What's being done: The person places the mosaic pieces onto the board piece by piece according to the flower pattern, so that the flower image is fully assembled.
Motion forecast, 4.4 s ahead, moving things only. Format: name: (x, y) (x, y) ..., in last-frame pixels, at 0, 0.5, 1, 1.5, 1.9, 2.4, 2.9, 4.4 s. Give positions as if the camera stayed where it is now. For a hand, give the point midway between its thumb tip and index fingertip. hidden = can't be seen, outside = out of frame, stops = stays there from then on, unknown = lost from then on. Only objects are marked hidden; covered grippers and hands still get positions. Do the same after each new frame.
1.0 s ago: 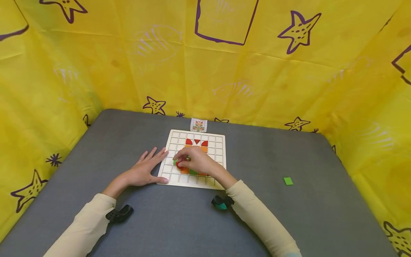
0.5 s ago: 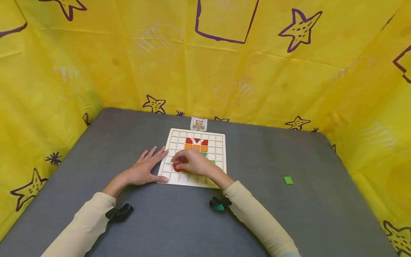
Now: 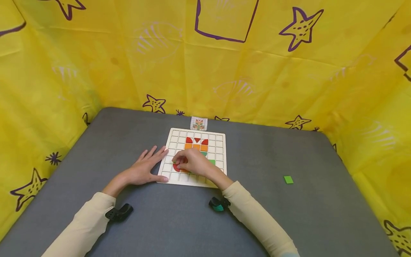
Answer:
green square mosaic tile: (288, 180) (288, 180) (288, 180) (289, 180) (289, 180) (290, 180) (282, 178) (210, 167)
right hand: (171, 166) (182, 164) (210, 165) (251, 169) (278, 174) (286, 181) (278, 175) (209, 168)

